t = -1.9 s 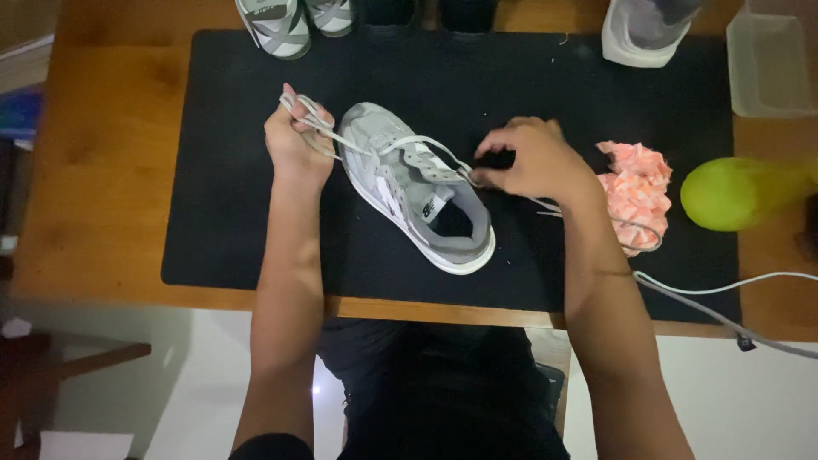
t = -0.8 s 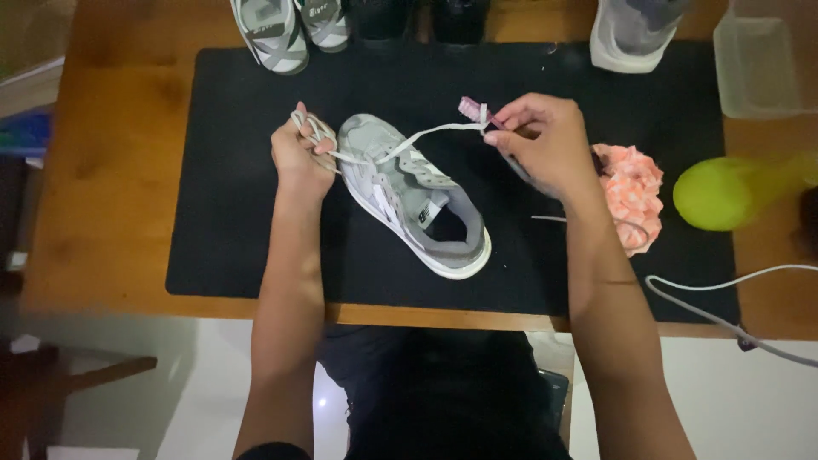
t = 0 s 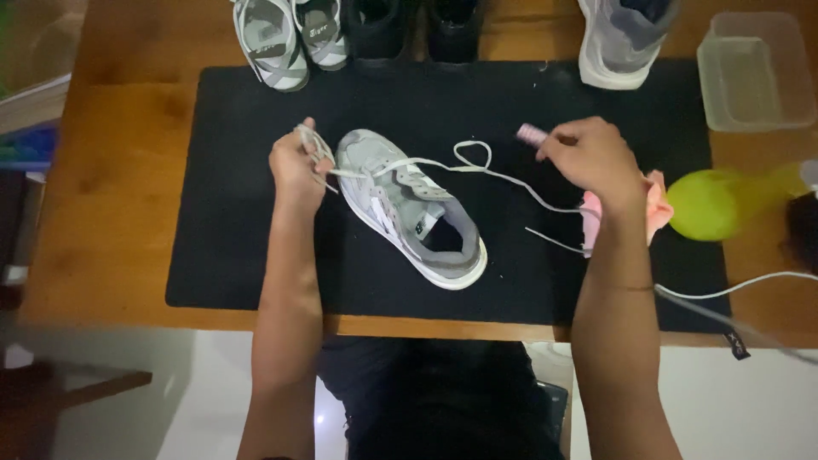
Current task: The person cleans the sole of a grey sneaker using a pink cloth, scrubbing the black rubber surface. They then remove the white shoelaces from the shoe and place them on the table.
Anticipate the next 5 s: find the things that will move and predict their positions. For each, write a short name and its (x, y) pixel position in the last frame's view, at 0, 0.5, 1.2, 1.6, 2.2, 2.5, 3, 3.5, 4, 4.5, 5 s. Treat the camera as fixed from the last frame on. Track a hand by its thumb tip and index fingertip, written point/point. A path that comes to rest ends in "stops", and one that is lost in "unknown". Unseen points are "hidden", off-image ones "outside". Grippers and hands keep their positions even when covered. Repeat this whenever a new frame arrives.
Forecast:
grey sneaker with white sole: (412, 210) (412, 210) (404, 209) (418, 190) stops
white shoelace: (403, 162) (469, 160) (314, 175) (332, 167) (317, 173) (319, 134) (286, 144) (314, 140) (302, 132) (285, 153) (292, 122)
dark pink toothbrush: (542, 141) (526, 155) stops
left hand: (312, 143)/(308, 155) (350, 158)/(341, 175) (176, 153)/(169, 154) (282, 130)/(291, 126) (381, 140)/(381, 138) (255, 123)/(259, 108) (388, 142)/(384, 124) (310, 125)/(301, 135) (231, 124)/(230, 126) (386, 149)/(380, 152) (336, 135)/(332, 141)
right hand: (545, 142)/(541, 153) (407, 217)/(389, 176) (445, 191)/(412, 177) (458, 185)/(430, 165) (446, 184)/(433, 168) (446, 179)/(438, 167) stops

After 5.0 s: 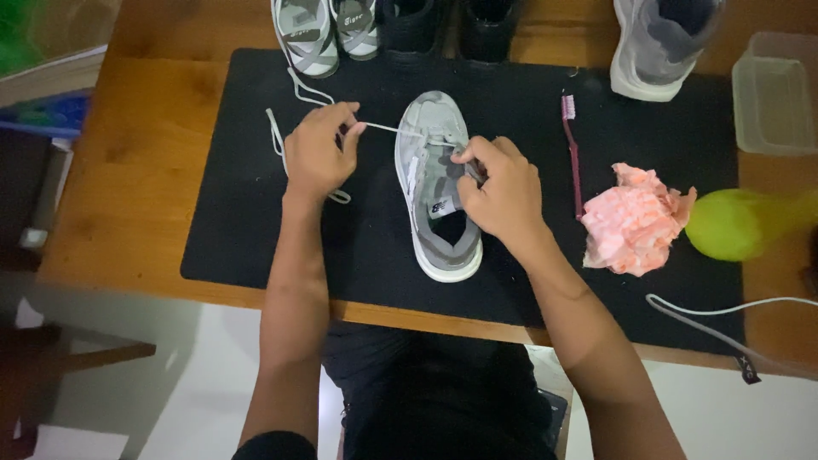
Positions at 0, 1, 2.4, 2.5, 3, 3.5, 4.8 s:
white shoelace: (320, 105) (312, 140) (306, 148) (306, 147) (306, 147) (309, 142) (324, 149)
left hand: (361, 122)/(356, 128) (438, 141)/(437, 139) (442, 152)/(440, 146) (442, 151)/(440, 149) (442, 147)/(442, 149) (440, 147)/(438, 126) (440, 146)/(444, 153)
right hand: (468, 174)/(462, 163) (453, 145)/(456, 136) (458, 147)/(457, 145) (454, 146)/(453, 144) (459, 144)/(453, 143) (458, 138)/(454, 144) (458, 145)/(460, 146)

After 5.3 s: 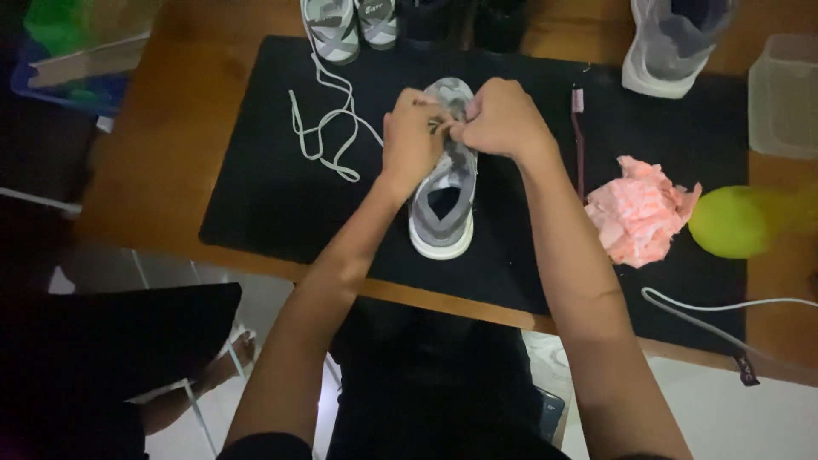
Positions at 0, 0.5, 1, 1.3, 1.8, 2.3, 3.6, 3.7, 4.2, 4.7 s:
grey sneaker with white sole: (445, 170) (448, 168) (446, 171) (446, 170) (446, 164) (445, 165) (475, 168) (477, 168) (482, 175) (479, 175)
white shoelace: (330, 121) (328, 121) (331, 121) (334, 116) (333, 113) (332, 115) (335, 112) (335, 113) (354, 127) (343, 123)
left hand: (445, 126)/(453, 123) (450, 131)/(449, 116) (450, 125)/(442, 122) (448, 136)/(462, 100) (450, 132)/(458, 102) (439, 114)/(441, 103) (486, 133)/(493, 72) (491, 135)/(501, 84) (486, 137)/(507, 115) (486, 139)/(499, 113)
right hand: (455, 133)/(485, 137) (475, 126)/(465, 126) (459, 114)/(463, 118) (470, 109)/(470, 115) (465, 109)/(463, 113) (470, 105)/(470, 112) (505, 109)/(508, 111) (509, 111)/(514, 116) (667, 70)/(654, 82) (512, 118)/(509, 121)

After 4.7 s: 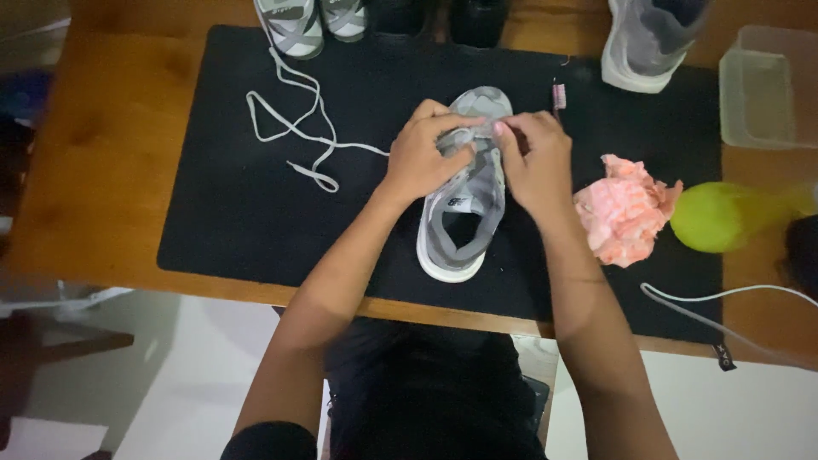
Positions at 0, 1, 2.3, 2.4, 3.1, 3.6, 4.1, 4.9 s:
grey sneaker with white sole: (464, 185) (468, 192) (468, 208) (469, 208) (462, 206) stops
white shoelace: (313, 135) (323, 132) (331, 146) (333, 146) (331, 140) (329, 138) (333, 140) (354, 158)
left hand: (471, 148)/(482, 119) (472, 151)/(481, 126) (485, 173)/(495, 153) (480, 172)/(489, 150) (473, 168)/(476, 133) (449, 152)/(442, 144) (154, 71)/(179, 65) (186, 81)/(161, 28)
right hand: (498, 126)/(493, 127) (506, 146)/(503, 135) (593, 101)/(608, 150) (634, 102)/(628, 140) (606, 108)/(641, 79) (493, 151)/(497, 159) (621, 154)/(626, 139) (633, 87)/(635, 76)

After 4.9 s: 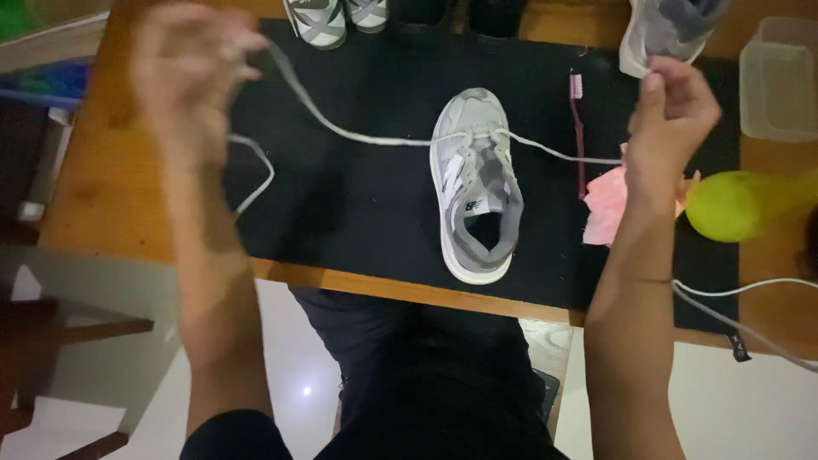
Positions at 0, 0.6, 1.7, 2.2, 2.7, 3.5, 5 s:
grey sneaker with white sole: (476, 187) (478, 185) (474, 187) (474, 186) (473, 186) (470, 188) (493, 161)
white shoelace: (377, 139) (362, 167) (367, 167) (366, 164) (361, 167) (351, 172) (366, 173)
left hand: (224, 62)/(204, 12) (483, 192)/(459, 158) (442, 172)/(460, 142) (447, 158)/(457, 142) (437, 144)/(439, 146) (449, 150)/(443, 151) (237, 269)/(243, 284)
right hand: (652, 73)/(654, 62) (500, 134)/(502, 125) (474, 154)/(476, 152) (469, 150)/(468, 147) (473, 156)/(484, 135) (508, 142)/(516, 119) (540, 141)/(545, 146)

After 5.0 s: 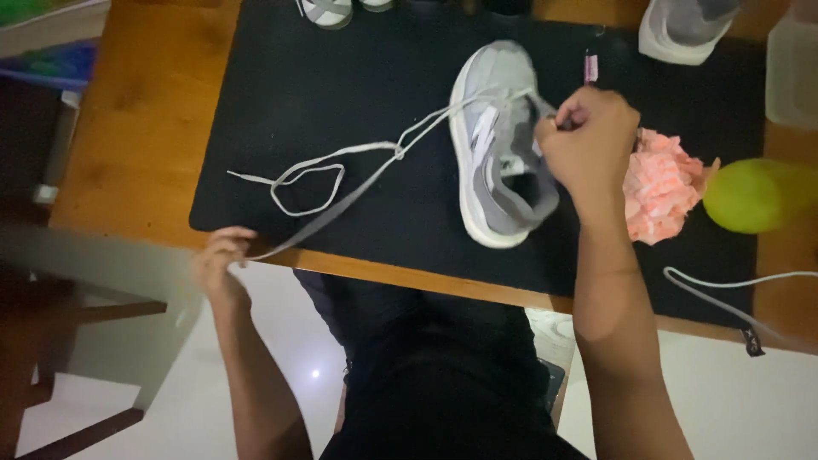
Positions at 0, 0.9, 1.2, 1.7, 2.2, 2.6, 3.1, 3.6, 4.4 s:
grey sneaker with white sole: (501, 144) (520, 133) stops
white shoelace: (371, 156) (408, 136) (440, 131) (411, 119) (414, 122) (417, 122) (418, 122) (423, 124) (406, 125)
left hand: (240, 252)/(245, 267) (298, 61)/(305, 35) (493, 39)/(493, 39) (564, 93)/(568, 64) (552, 95)/(559, 87) (546, 103)/(551, 97) (546, 101)/(550, 98) (554, 95)/(562, 49) (531, 106)/(533, 78)
right hand: (551, 123)/(556, 128) (591, 86)/(593, 71) (553, 99)/(560, 92) (585, 107)/(570, 94) (580, 104)/(566, 93) (579, 102)/(567, 90) (583, 107)/(567, 91) (571, 103)/(558, 107) (568, 88)/(560, 99)

